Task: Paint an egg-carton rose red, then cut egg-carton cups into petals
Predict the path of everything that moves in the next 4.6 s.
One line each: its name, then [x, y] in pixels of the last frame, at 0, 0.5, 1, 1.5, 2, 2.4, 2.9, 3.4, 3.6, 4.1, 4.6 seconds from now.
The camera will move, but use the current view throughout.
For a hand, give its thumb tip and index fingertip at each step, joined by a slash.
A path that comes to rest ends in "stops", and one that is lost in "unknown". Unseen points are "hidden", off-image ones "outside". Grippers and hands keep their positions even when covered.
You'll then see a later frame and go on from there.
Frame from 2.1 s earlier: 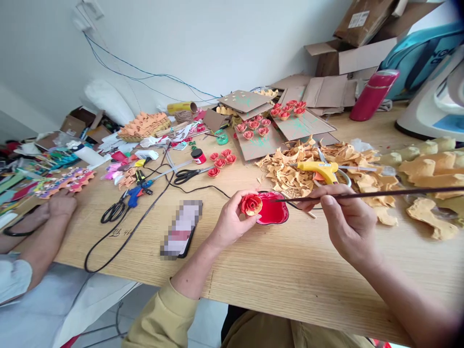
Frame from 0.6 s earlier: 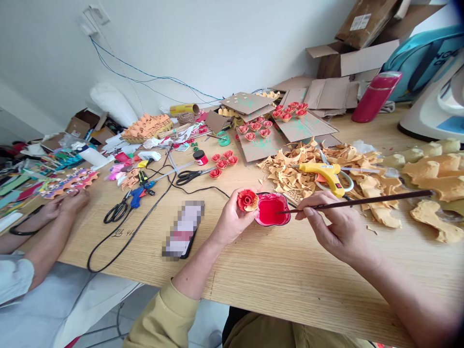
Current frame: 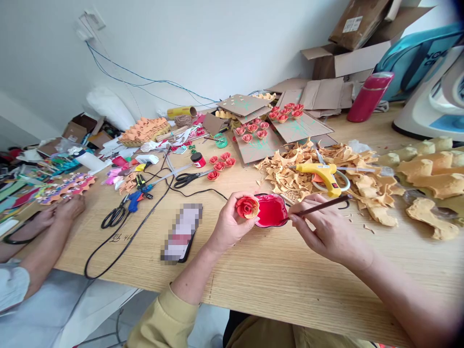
long dark paintbrush: [314, 209] [369, 213] [362, 266] [360, 277] [359, 277] [355, 273] [360, 274] [361, 270] [359, 273] [361, 265] [328, 214]
right hand: [294, 217]/[289, 222] [311, 216]/[303, 219] [293, 234]/[283, 233] [296, 235]/[285, 236] [296, 234]/[286, 236] [292, 236]/[284, 237] [293, 236]/[283, 237] [296, 235]/[285, 234] [295, 235]/[281, 232] [295, 234]/[284, 233] [294, 219]/[291, 223]

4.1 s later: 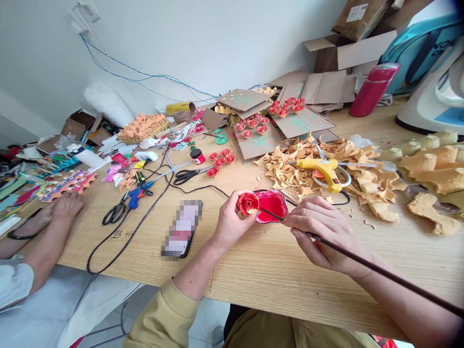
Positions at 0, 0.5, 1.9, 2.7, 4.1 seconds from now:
long dark paintbrush: [360, 260] [328, 210] [360, 253] [362, 253] [350, 233]
right hand: [295, 230]/[284, 229] [294, 215]/[290, 219] [297, 225]/[287, 221] [301, 227]/[289, 224] [301, 216]/[284, 212]

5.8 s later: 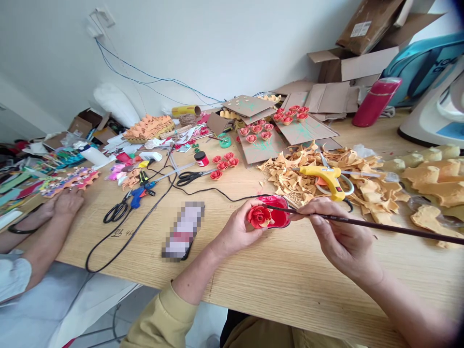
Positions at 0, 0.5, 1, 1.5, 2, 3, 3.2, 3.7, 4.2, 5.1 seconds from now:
red egg-carton rose: [260, 217] [258, 214] [249, 206] [250, 206] [256, 213] [253, 210] [252, 208] [249, 206] [249, 207] [256, 217]
long dark paintbrush: [362, 223] [364, 221] [343, 208] [340, 205] [360, 216] [359, 221] [359, 222] [347, 205] [340, 207] [356, 243]
left hand: [272, 228]/[268, 205] [274, 229]/[266, 207] [265, 216]/[257, 200] [267, 218]/[255, 201] [273, 230]/[263, 205] [271, 224]/[259, 205] [270, 222]/[258, 205] [263, 216]/[253, 194] [264, 217]/[253, 201] [268, 225]/[262, 207]
right hand: [311, 219]/[298, 213] [314, 217]/[305, 214] [301, 215]/[299, 221] [301, 216]/[299, 224] [311, 214]/[305, 214] [315, 215]/[302, 211] [313, 219]/[299, 215] [305, 213]/[302, 224] [301, 215]/[300, 224] [298, 233]/[288, 233]

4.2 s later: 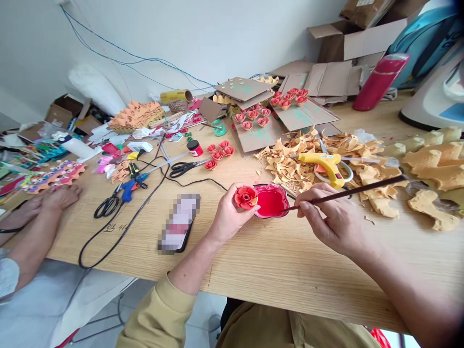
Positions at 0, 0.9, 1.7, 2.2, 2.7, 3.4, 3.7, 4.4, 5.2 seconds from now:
red egg-carton rose: [246, 197] [253, 207] [252, 206] [251, 204] [252, 204] [247, 199] [248, 198] [249, 199] [253, 203]
long dark paintbrush: [342, 194] [360, 232] [363, 238] [364, 233] [365, 236] [355, 212] [330, 205] [376, 234] [373, 247]
left hand: [261, 207]/[250, 191] [266, 215]/[259, 197] [263, 212]/[257, 195] [264, 210]/[256, 195] [266, 211]/[257, 195] [261, 208]/[251, 186] [258, 208]/[252, 184] [265, 211]/[255, 188] [272, 216]/[261, 191]
right hand: [301, 204]/[299, 213] [298, 223]/[287, 223] [302, 222]/[291, 222] [303, 220]/[292, 222] [297, 222]/[287, 224] [299, 211]/[296, 218] [297, 210]/[292, 217] [318, 222]/[303, 222] [306, 220]/[291, 216]

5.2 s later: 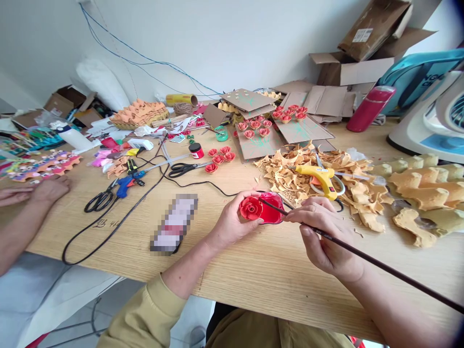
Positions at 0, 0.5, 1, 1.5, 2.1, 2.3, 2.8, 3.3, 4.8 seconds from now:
red egg-carton rose: [251, 208] [249, 207] [250, 208] [251, 209] [248, 206] [247, 205] [244, 202] [244, 201] [240, 195]
long dark paintbrush: [360, 253] [360, 259] [361, 248] [363, 247] [364, 239] [362, 239] [361, 244] [360, 253] hidden
left hand: [269, 222]/[259, 197] [265, 220]/[257, 191] [264, 223]/[259, 190] [265, 222]/[260, 190] [263, 220]/[256, 188] [262, 218]/[254, 188] [260, 215]/[251, 187] [259, 214]/[252, 187] [256, 207]/[247, 185]

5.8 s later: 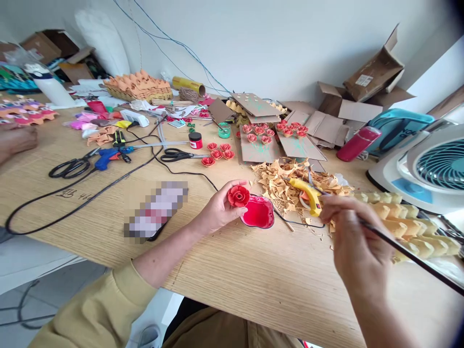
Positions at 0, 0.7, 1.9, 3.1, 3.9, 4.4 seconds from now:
red egg-carton rose: [238, 196] [241, 201] [245, 207] [248, 212] [237, 192] [241, 195]
long dark paintbrush: [388, 240] [324, 220] [352, 234] [349, 259] [367, 249] [335, 228]
left hand: [250, 210]/[246, 185] [250, 214]/[250, 192] [253, 220]/[251, 200] [256, 226]/[259, 203] [249, 206]/[241, 187] [248, 208]/[245, 190]
right hand: [341, 216]/[323, 206] [290, 219]/[289, 233] [310, 222]/[299, 223] [291, 231]/[281, 231] [311, 224]/[303, 221] [307, 219]/[296, 217]

